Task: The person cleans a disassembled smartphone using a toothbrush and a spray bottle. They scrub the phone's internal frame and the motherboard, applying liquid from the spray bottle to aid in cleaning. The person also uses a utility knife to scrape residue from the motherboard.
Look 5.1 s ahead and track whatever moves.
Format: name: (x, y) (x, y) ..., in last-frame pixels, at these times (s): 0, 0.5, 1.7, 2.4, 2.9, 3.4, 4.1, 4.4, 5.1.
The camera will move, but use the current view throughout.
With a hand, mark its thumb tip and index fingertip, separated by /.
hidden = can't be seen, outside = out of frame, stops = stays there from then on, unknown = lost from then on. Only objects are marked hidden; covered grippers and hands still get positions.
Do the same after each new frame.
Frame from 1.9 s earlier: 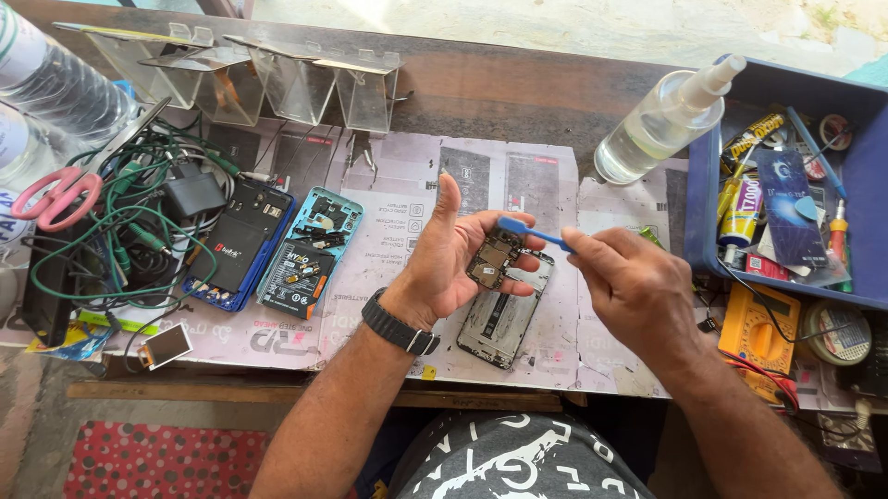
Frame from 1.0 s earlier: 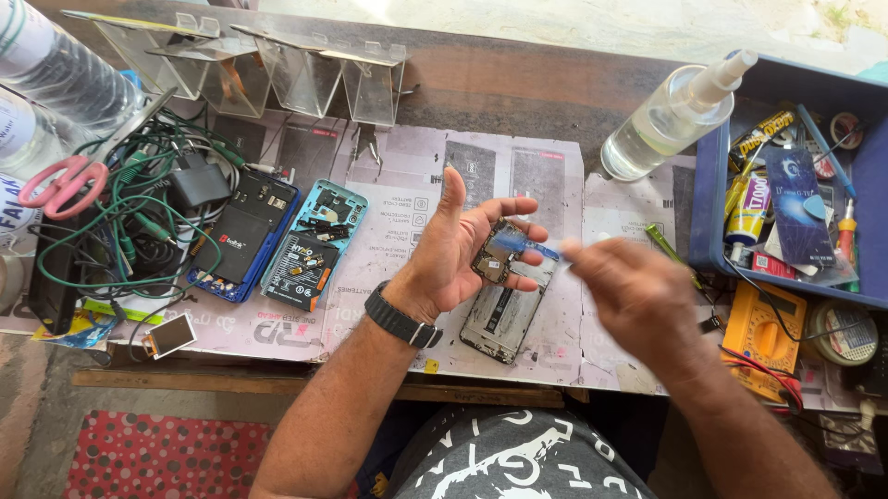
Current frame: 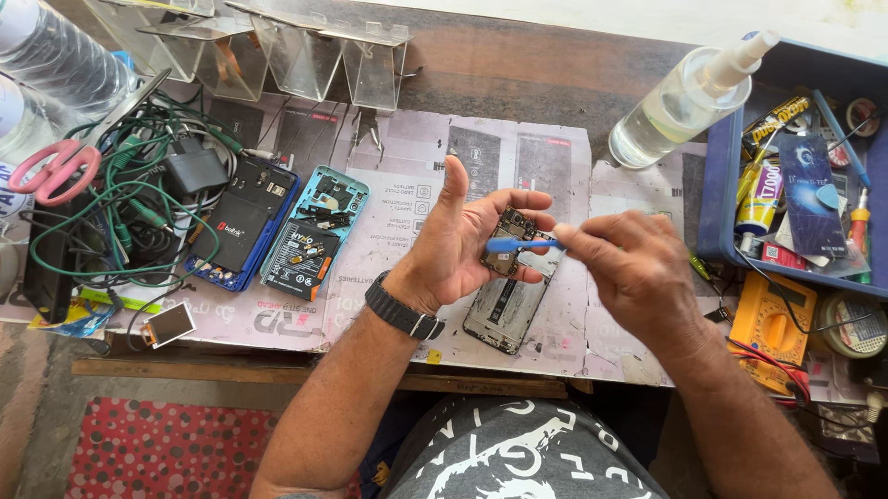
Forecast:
phone motherboard: (508, 240) (510, 240) (502, 233) (524, 216) (513, 216) (512, 218) (529, 208) (528, 211) (526, 217)
blue toothbrush: (552, 245) (546, 252) (553, 245) (590, 204) (582, 202) (585, 201) (597, 282) (580, 301) (580, 303)
left hand: (441, 164)/(544, 202) (438, 160)/(547, 202) (433, 154)/(537, 187) (507, 208)/(526, 171) (500, 208)/(505, 183) (496, 213)/(505, 186) (507, 205)/(515, 179) (510, 212)/(520, 165) (507, 218)/(517, 169)
right hand: (574, 255)/(555, 235) (572, 253)/(546, 244) (586, 250)/(559, 236) (545, 239)/(541, 223) (544, 240)/(534, 217) (547, 234)/(540, 216) (548, 233)/(560, 217) (539, 252)/(546, 238) (535, 256)/(544, 241)

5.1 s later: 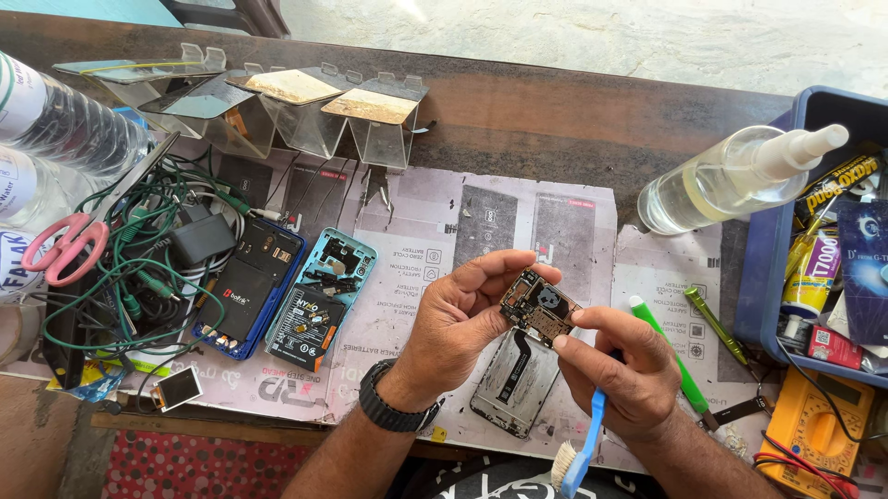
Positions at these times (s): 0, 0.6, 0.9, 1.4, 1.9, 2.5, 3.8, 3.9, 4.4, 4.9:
phone motherboard: (540, 308) (539, 305) (539, 305) (537, 307) (539, 314) (544, 305) (545, 299) (545, 302) (553, 287) (552, 289)
blue toothbrush: (597, 412) (595, 411) (592, 412) (574, 416) (579, 417) (594, 406) (616, 356) (609, 358) (633, 308) (632, 306)
left hand: (519, 310)/(530, 258) (521, 306)/(532, 257) (521, 301)/(532, 255) (509, 294)/(535, 263) (512, 293)/(535, 277) (517, 304)/(535, 263) (529, 323)/(536, 252) (531, 323)/(537, 256) (508, 285)/(522, 275) (505, 284)/(521, 277)
right hand: (551, 344)/(558, 340) (551, 345)/(559, 338) (551, 348)/(558, 341) (549, 350)/(550, 344) (553, 351)/(548, 346) (555, 341)/(560, 334) (562, 338)/(580, 317) (555, 340)/(575, 317) (593, 306)/(575, 302) (593, 306)/(577, 306)

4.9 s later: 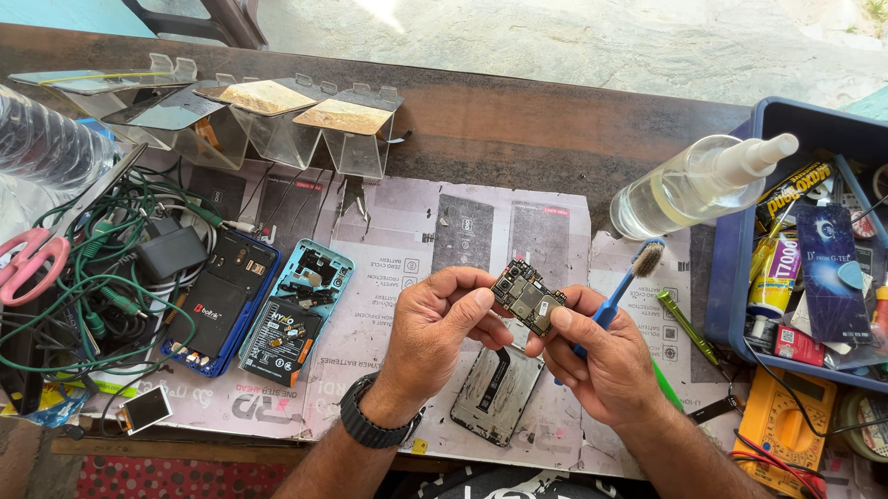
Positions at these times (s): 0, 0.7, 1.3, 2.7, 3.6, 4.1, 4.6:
phone motherboard: (529, 297) (529, 291) (495, 298) (492, 308) (486, 309) (481, 302) (482, 301)
blue toothbrush: (606, 312) (612, 324) (641, 386) (594, 393) stops
green utility knife: (667, 388) (667, 388) (667, 388) (584, 324) outside outside outside
left hand: (482, 293)/(498, 286) (481, 282)/(495, 274) (478, 279)/(491, 265) (485, 277)/(505, 283) (473, 276)/(486, 279) (460, 269)/(481, 274) (466, 276)/(482, 272)
right hand: (569, 312)/(554, 313) (551, 315)/(548, 304) (629, 397)/(649, 406) (564, 328)/(564, 295) outside (561, 497)/outside (553, 484)/outside

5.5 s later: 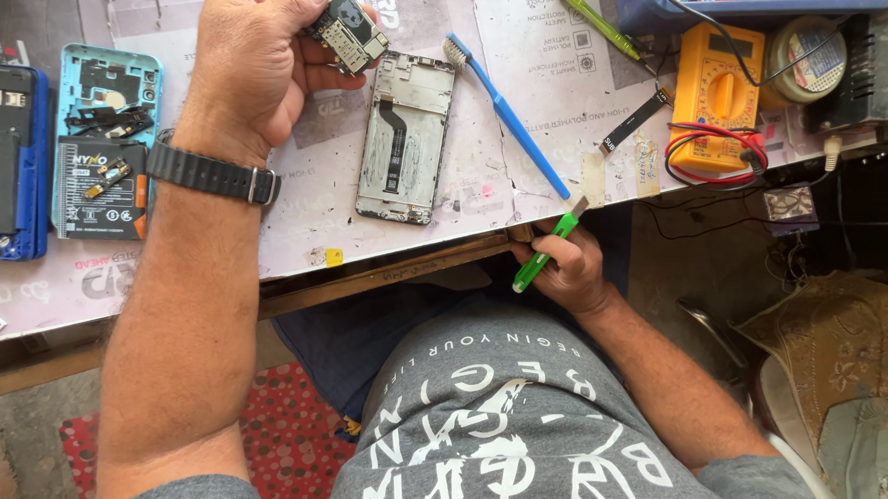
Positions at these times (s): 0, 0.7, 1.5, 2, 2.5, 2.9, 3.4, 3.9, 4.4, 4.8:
green utility knife: (547, 249) (593, 285) (552, 255) (601, 288) (580, 128) stops
left hand: outside outside outside outside outside outside outside (334, 3)/(354, 0) outside outside
right hand: (509, 247)/(545, 243) (543, 275)/(586, 273) (507, 249)/(549, 244) (554, 265)/(587, 269) (577, 239)/(575, 233) (515, 251)/(510, 248) (513, 248)/(515, 244) (510, 252)/(516, 250) (512, 250)/(512, 248) (506, 252)/(508, 238)

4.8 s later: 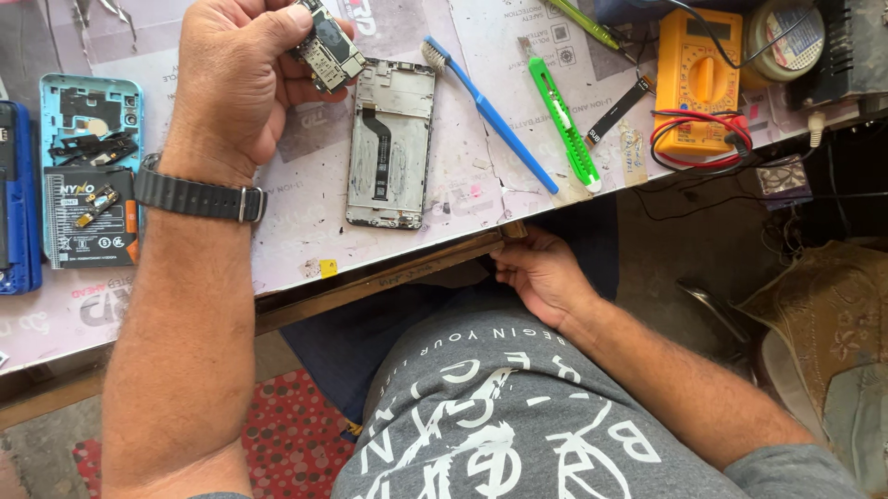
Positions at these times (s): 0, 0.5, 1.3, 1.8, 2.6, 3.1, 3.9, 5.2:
thin wooden toothpick: hidden (499, 250) (514, 272) (516, 254) (511, 238) hidden hidden hidden
left hand: (299, 12)/(319, 6) (296, 10)/(315, 6) (293, 9)/(312, 5) (294, 10)/(313, 6) (293, 11)/(313, 9) (294, 28)/(308, 21) stops
right hand: (497, 250)/(498, 236) (514, 256)/(515, 244) (518, 281)/(506, 247) (525, 269)/(539, 266) (531, 249)/(528, 245) (513, 249)/(509, 243) (527, 257)/(499, 229) (596, 204)/(615, 190)

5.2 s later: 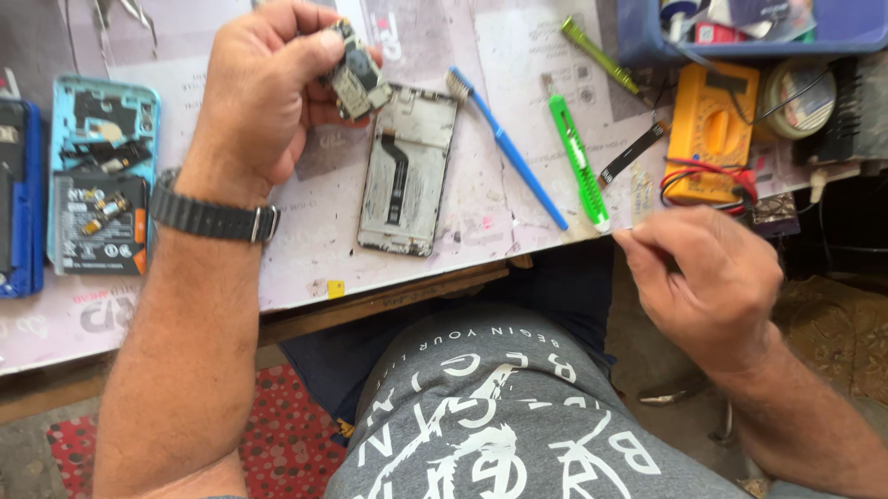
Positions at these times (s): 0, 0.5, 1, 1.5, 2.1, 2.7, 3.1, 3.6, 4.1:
phone motherboard: (355, 72) (349, 44) (356, 38) (356, 37) (354, 44) (355, 41) (361, 45) (351, 39) outside
blue toothbrush: (508, 148) (508, 148) (508, 148) (508, 116) (514, 110) (517, 97) (510, 109) (521, 46) (517, 42)
green utility knife: (579, 158) (576, 123) (555, 85) (524, 37) (524, 37) (524, 37) (550, 50) (544, 34) (427, 170)
silver phone internal frame: (407, 171) (407, 171) (407, 171) (407, 171) (407, 171) (407, 171) (407, 171) (407, 171) (418, 118)
left hand: (333, 39)/(351, 31) (321, 13)/(338, 4) (331, 29)/outside (303, 18)/outside (298, 23)/outside (332, 38)/outside (338, 22)/(366, 2) (324, 18)/outside outside
right hand: (621, 237)/(643, 228) (569, 141)/(571, 90) (548, 106)/(549, 46) (497, 125)/(496, 74) (506, 114)/(503, 74) (506, 104)/(507, 73) (554, 77)/(566, 53) (514, 89)/(540, 41) (429, 201)/(404, 145)

